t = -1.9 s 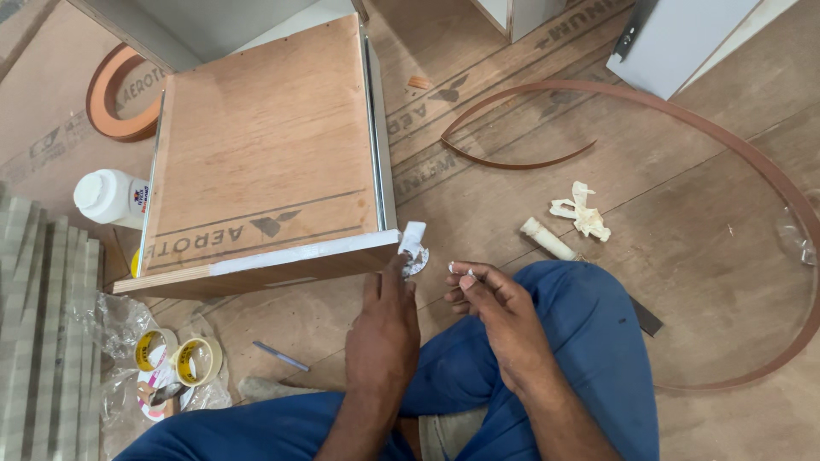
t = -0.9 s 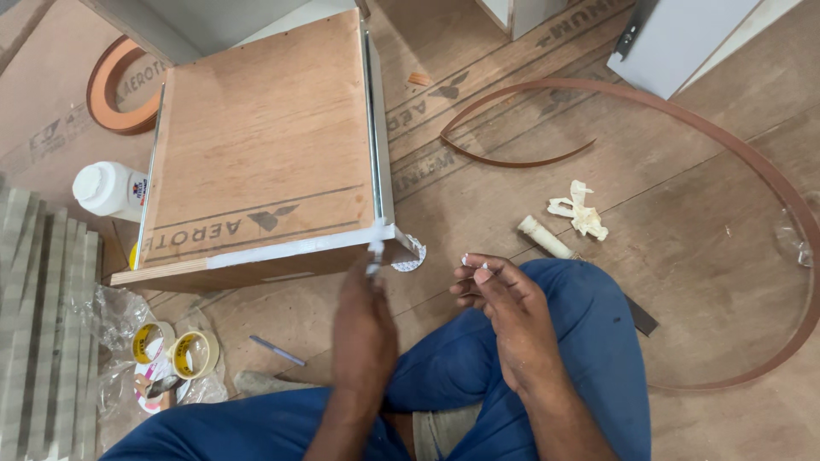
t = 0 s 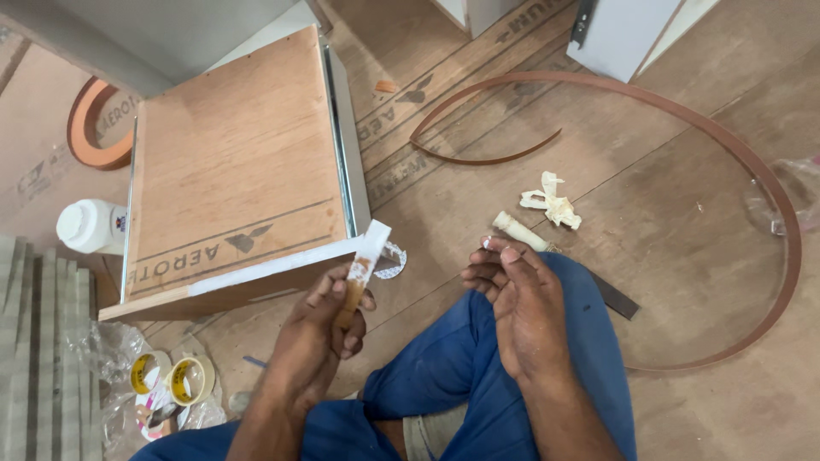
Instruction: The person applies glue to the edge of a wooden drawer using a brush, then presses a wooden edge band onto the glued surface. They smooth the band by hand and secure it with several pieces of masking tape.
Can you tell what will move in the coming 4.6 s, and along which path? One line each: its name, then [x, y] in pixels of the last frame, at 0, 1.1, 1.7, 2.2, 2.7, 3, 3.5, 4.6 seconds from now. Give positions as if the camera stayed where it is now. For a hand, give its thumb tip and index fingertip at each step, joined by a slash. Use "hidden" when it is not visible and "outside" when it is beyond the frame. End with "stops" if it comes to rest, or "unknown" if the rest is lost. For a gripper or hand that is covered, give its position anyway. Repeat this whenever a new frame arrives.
flat wooden glue spreader stick: [360, 271] [120, 211] [60, 248] outside stops
left hand: [336, 280]/[361, 269] [115, 215]/[93, 218] [62, 238]/[16, 224] [236, 373]/[230, 295] outside outside outside [213, 413]/[202, 404]
right hand: [509, 251]/[486, 244] [568, 234]/[558, 227] [429, 252]/[430, 223] [310, 445]/[300, 345] [594, 243]/[573, 181] [696, 232]/[684, 198] [583, 299]/[572, 266] [419, 455]/[408, 439]

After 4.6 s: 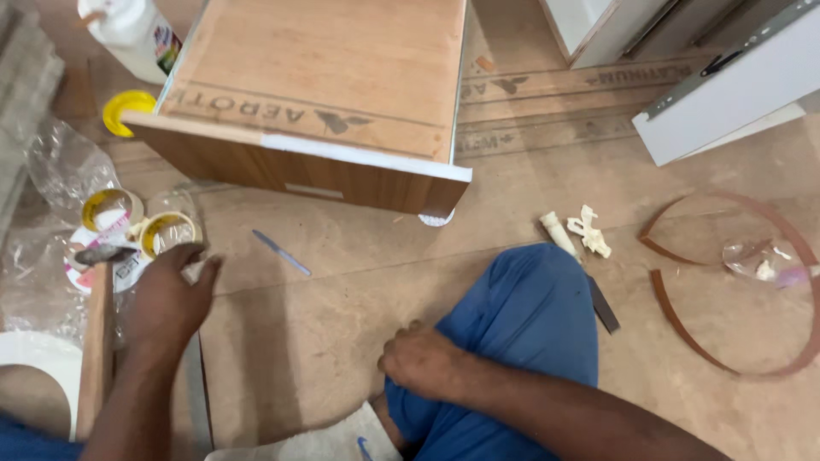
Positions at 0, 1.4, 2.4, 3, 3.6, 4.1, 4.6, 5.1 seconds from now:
long brown edge band strip: [810, 262] [810, 262] [802, 271] [697, 242] [649, 217] [666, 177] [623, 126] [632, 153]
left hand: [218, 263]/[200, 250] [155, 209]/[149, 200] [228, 218]/[237, 207] [525, 283]/[510, 212] [468, 237]/[478, 207] [358, 202]/[359, 181] [338, 152]/[341, 135] [326, 154]/[333, 136]
right hand: [397, 383]/[392, 367] [460, 289]/[466, 290] [650, 280]/[673, 278] [607, 212]/[617, 191] [532, 222]/[524, 202] [519, 220]/[508, 200] [515, 179]/[511, 166] [506, 189]/[504, 175]

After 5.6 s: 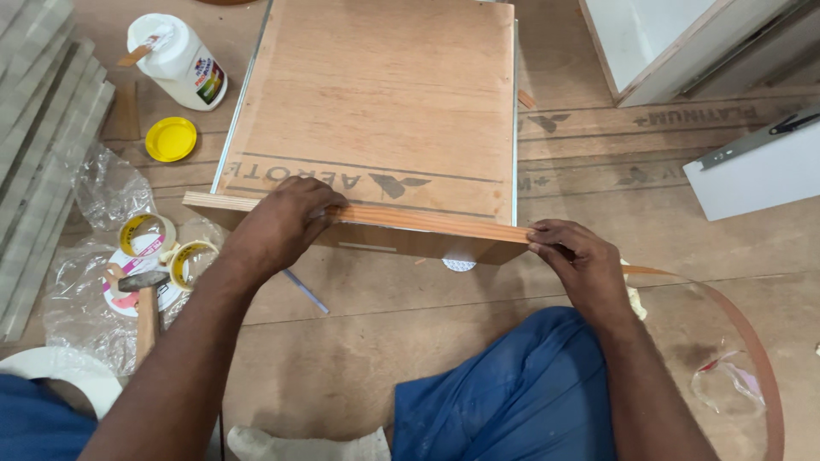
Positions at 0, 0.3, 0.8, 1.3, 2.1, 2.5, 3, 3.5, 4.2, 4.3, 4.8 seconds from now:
long brown edge band strip: [737, 318] [731, 313] [733, 316] [734, 322] [724, 313] [723, 321] [747, 330] [748, 332] [779, 351] [779, 348] [771, 343]
left hand: [331, 221]/[338, 203] [330, 224]/[337, 208] [334, 223]/[343, 210] [329, 223]/[346, 204] [501, 284]/[487, 225] [460, 278]/[404, 209] [416, 269]/[395, 213] [530, 292]/[516, 230] [449, 276]/[422, 207] [466, 277]/[439, 210] [475, 276]/[462, 217]

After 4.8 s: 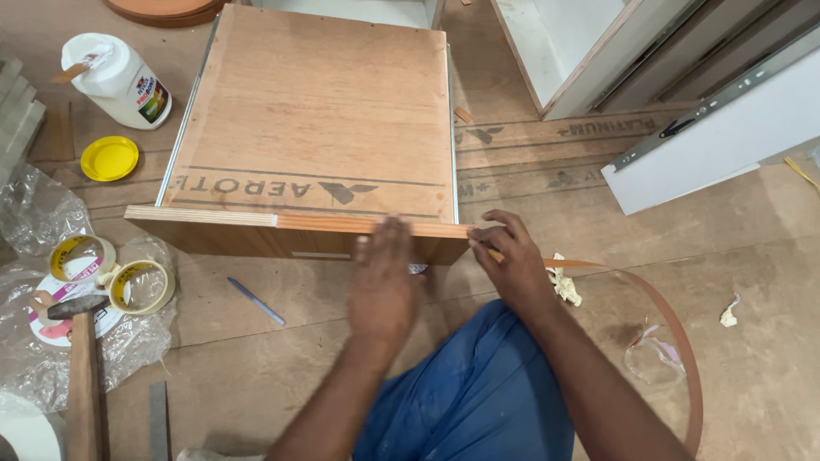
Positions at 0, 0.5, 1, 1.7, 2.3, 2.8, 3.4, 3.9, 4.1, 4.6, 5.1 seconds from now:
long brown edge band strip: [660, 305] [658, 300] [656, 303] [673, 294] [536, 246] [657, 301] [652, 292] [647, 286] [645, 287] [632, 280] [600, 270]
left hand: [421, 275]/[404, 220] [385, 264]/[381, 218] [386, 267]/[378, 215] [384, 268]/[380, 214] [384, 267]/[380, 214] [385, 256]/[383, 215] [347, 230]/[356, 220] [341, 230]/[352, 216] [298, 228]/[301, 219] [272, 234]/[277, 213] [320, 234]/[312, 200]
right hand: [470, 247]/[476, 237] [412, 279]/[419, 225] [448, 265]/[487, 211] [536, 249]/[537, 235] [548, 257]/[549, 234] [468, 233]/[469, 217] [467, 244]/[472, 229] [469, 244]/[476, 228] [470, 247]/[476, 229] [467, 246]/[476, 228] [456, 240]/[468, 227]

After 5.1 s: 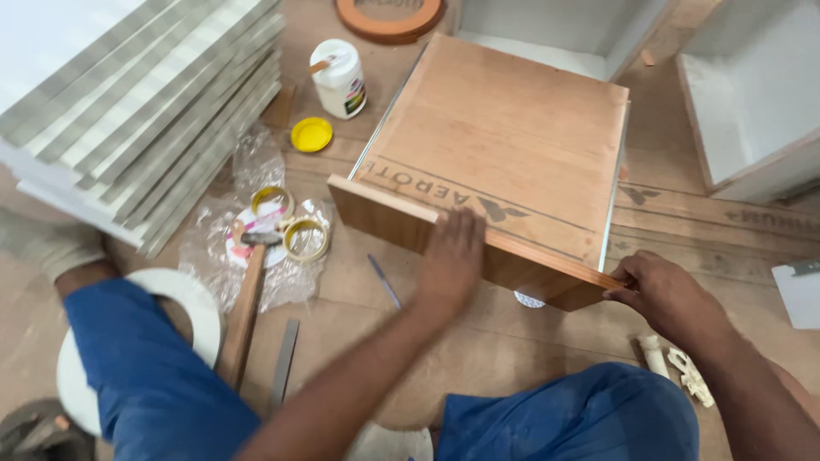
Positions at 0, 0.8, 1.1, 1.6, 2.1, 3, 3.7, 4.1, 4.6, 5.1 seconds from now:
long brown edge band strip: [782, 378] outside outside outside [799, 393] outside outside outside stops
masking tape roll: [305, 238] [305, 238] [305, 238] [305, 238] [305, 238] [455, 306] [596, 324] [599, 324] [591, 331] [590, 329]
left hand: [472, 249]/[475, 218] [460, 264]/[453, 222] [452, 238]/[460, 231] [452, 237]/[461, 228] [370, 261]/[362, 233] [464, 329]/[458, 308] [599, 347]/[603, 333] [603, 342]/[606, 331] [600, 315]/[609, 326] [598, 316]/[603, 327]
right hand: [600, 294]/[617, 285] [609, 303]/[621, 292] [615, 307]/[628, 293] [617, 302]/[625, 297] [620, 304]/[622, 293] [627, 302]/[623, 289] [617, 307]/[617, 299] [611, 298]/[609, 294] [612, 265]/[613, 280] [606, 272]/[611, 277]

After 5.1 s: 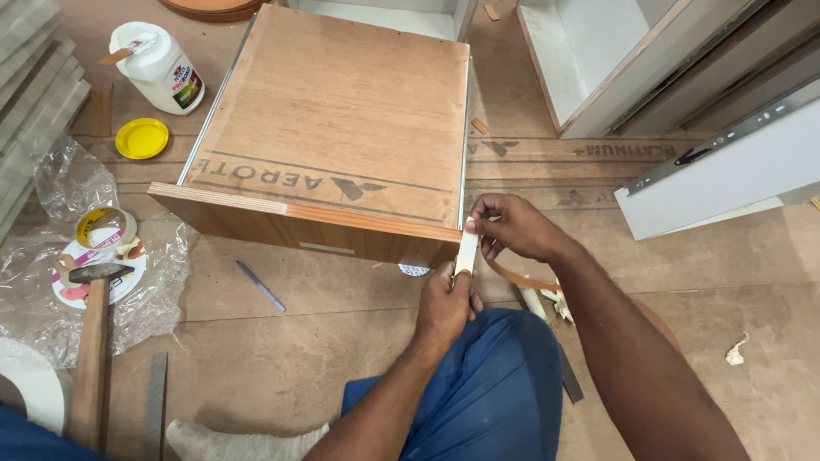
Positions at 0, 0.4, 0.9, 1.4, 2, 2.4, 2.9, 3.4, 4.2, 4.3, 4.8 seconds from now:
long brown edge band strip: [656, 320] [656, 320] [656, 320] [656, 320] [644, 310] [647, 307] [649, 319] [681, 353] [686, 376] [683, 376] [661, 363]
masking tape roll: [463, 282] [464, 281] [461, 278] [462, 277] [460, 279] [462, 278] [451, 278] [427, 291] [384, 313] stops
left hand: [468, 267]/[475, 276] [469, 264]/[477, 277] [463, 259]/[470, 280] [465, 256]/[473, 276] [465, 256]/[474, 273] [465, 256]/[473, 273] [452, 272]/[448, 286] [427, 279]/[425, 257] [446, 247]/[446, 224] [438, 245]/[439, 225] [432, 241]/[436, 226]
right hand: [468, 224]/[474, 227] [466, 221]/[474, 224] [461, 233]/[471, 241] [463, 228]/[458, 233] [465, 251]/[467, 231] [460, 256]/[470, 233] [458, 264]/[476, 246] [487, 278]/[492, 243] [474, 266]/[486, 243] [478, 263]/[488, 242] [468, 238]/[484, 242]

